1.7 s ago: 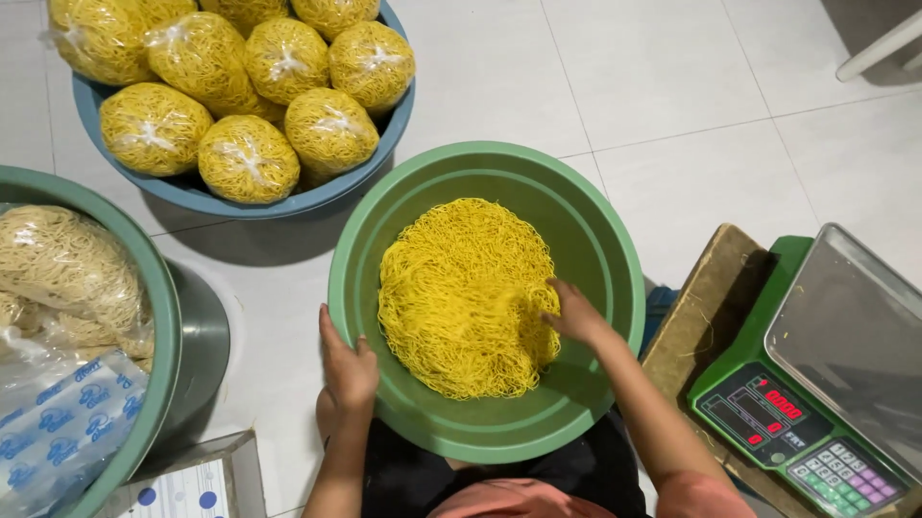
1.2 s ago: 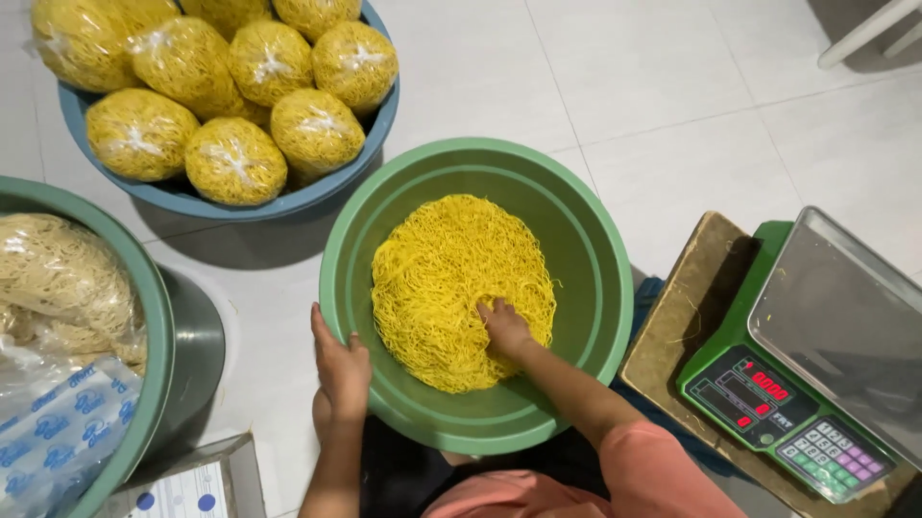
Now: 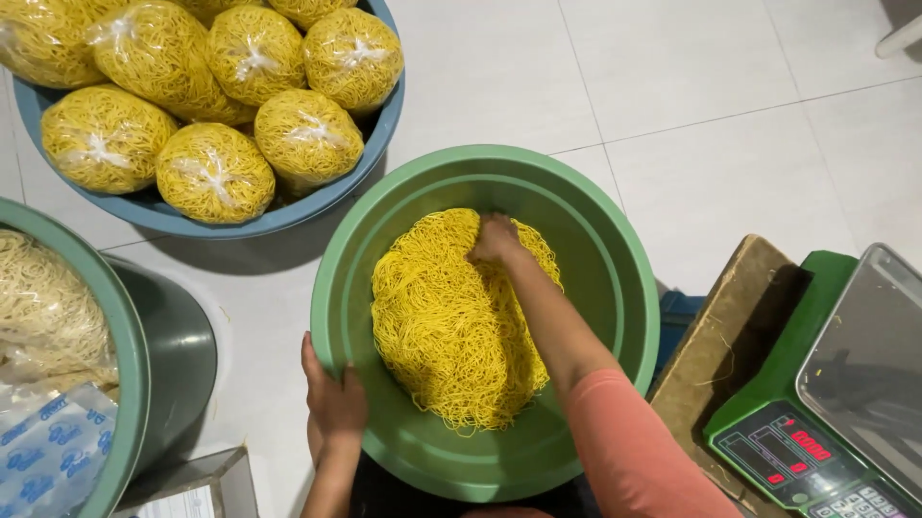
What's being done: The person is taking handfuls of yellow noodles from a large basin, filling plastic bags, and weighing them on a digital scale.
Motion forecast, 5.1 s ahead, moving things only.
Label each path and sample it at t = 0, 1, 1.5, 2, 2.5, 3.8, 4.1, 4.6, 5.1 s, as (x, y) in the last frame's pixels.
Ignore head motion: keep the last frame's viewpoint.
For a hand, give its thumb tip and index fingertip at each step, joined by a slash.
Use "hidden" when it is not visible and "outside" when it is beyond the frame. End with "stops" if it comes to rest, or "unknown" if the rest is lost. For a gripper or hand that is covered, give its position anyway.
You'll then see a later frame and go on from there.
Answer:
pile of loose yellow noodles: (461, 319) (464, 332) (466, 326) (470, 334) (533, 427) (485, 301) (475, 303) (481, 369) (523, 454)
right hand: (470, 260)/(483, 228) (533, 431)/(508, 407) (480, 261)/(493, 217) (489, 402)/(477, 359) (687, 504)/(604, 437) (512, 344)/(518, 309) (500, 371)/(505, 343) (529, 361)/(537, 315) (677, 373)/(669, 341)

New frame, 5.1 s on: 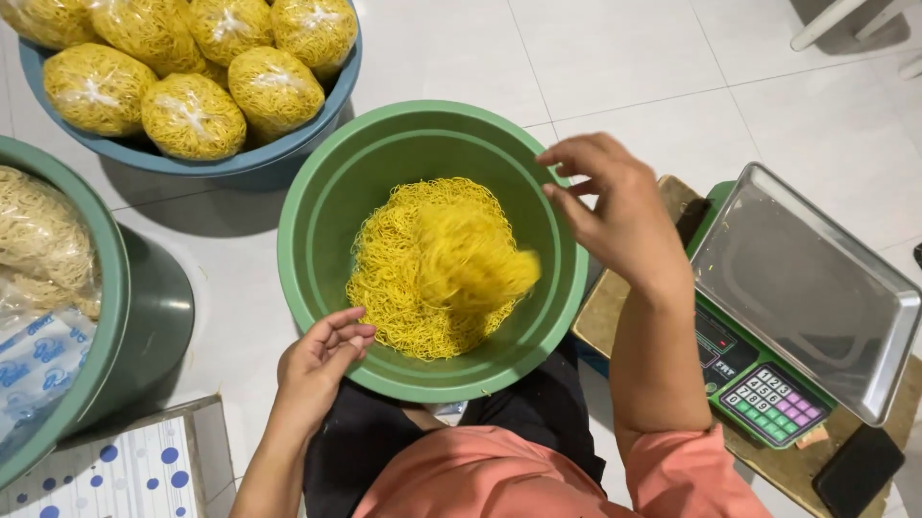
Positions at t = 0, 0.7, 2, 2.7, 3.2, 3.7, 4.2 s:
pile of loose yellow noodles: (438, 268) (437, 267) (433, 272) (468, 271) (449, 258) (418, 254) (420, 255)
left hand: (355, 346)/(361, 312) (436, 431)/(447, 400) (307, 301)/(313, 276) (330, 321)/(335, 303) (321, 319)/(327, 295) (324, 316)/(334, 301) (319, 318)/(337, 306)
right hand: (549, 193)/(539, 162) (469, 298)/(474, 285) (481, 301)/(473, 266) (524, 181)/(535, 155) (517, 141)/(499, 75) (462, 176)/(445, 142) (412, 323)/(371, 273)

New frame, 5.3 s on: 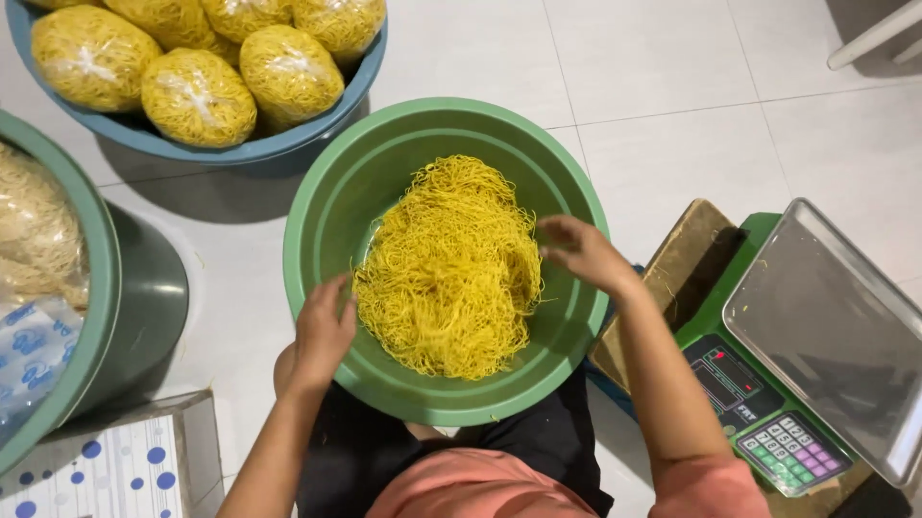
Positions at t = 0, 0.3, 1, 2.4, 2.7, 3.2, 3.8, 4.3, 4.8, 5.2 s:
left hand: (350, 299)/(347, 282) (367, 233)/(349, 230) (415, 259)/(385, 265) (326, 314)/(337, 311) (335, 305)/(343, 299) (333, 301)/(339, 299) (463, 309)/(453, 258) (413, 268)/(408, 262) (376, 246)/(375, 236) (332, 250)/(333, 226)
right hand: (541, 254)/(538, 229) (520, 221)/(534, 237) (490, 242)/(495, 239) (546, 288)/(528, 265) (484, 242)/(482, 199) (424, 328)/(399, 313) (481, 286)/(476, 249) (501, 286)/(487, 269) (511, 249)/(500, 236) (513, 237)/(502, 212)

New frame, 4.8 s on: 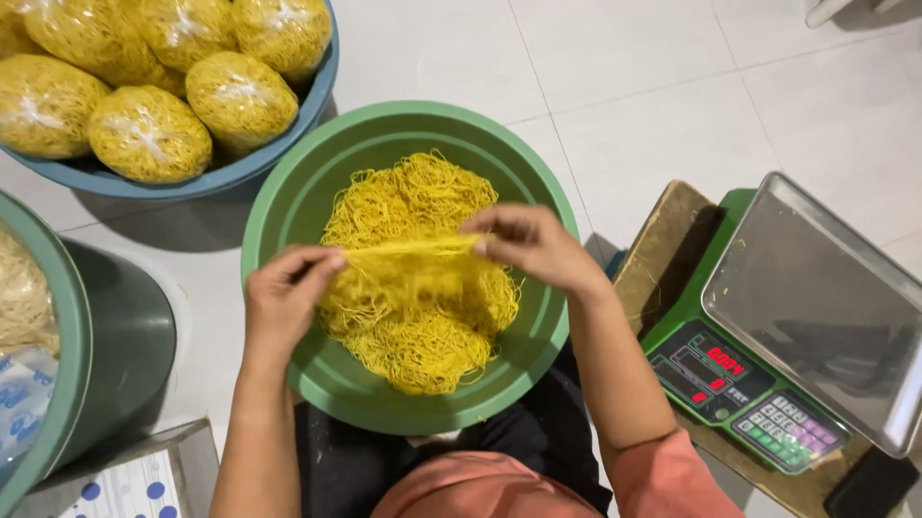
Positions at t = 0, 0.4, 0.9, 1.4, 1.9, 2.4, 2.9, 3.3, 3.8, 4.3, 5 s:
pile of loose yellow noodles: (419, 273) (419, 276) (415, 273) (398, 269) (415, 274) (408, 277) (408, 287) (409, 284) (413, 282) (445, 267) (419, 288)
left hand: (344, 269)/(342, 259) (305, 275)/(304, 250) (300, 305)/(305, 296) (304, 307)/(310, 298) (306, 305)/(311, 295) (307, 304)/(314, 296) (309, 306)/(313, 299) (399, 292)/(387, 267) (423, 268)/(406, 252) (394, 246)/(359, 186) (368, 363)/(373, 355)
right hand: (478, 259)/(466, 247) (486, 243)/(472, 219) (451, 362)/(422, 350) (466, 257)/(437, 234) (371, 266)/(360, 245) (429, 206)/(432, 173) (435, 330)/(417, 294) (427, 369)/(411, 350) (418, 267)/(451, 246) (528, 249)/(530, 189) (459, 318)/(443, 298)

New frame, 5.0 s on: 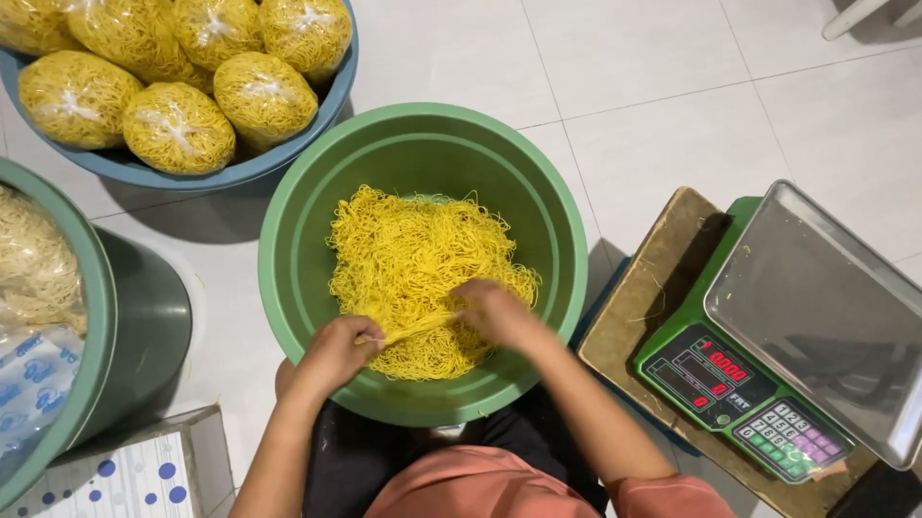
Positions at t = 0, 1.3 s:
left hand: (377, 352)/(381, 345) (432, 388)/(440, 383)
right hand: (466, 312)/(451, 292) (494, 310)/(488, 285)

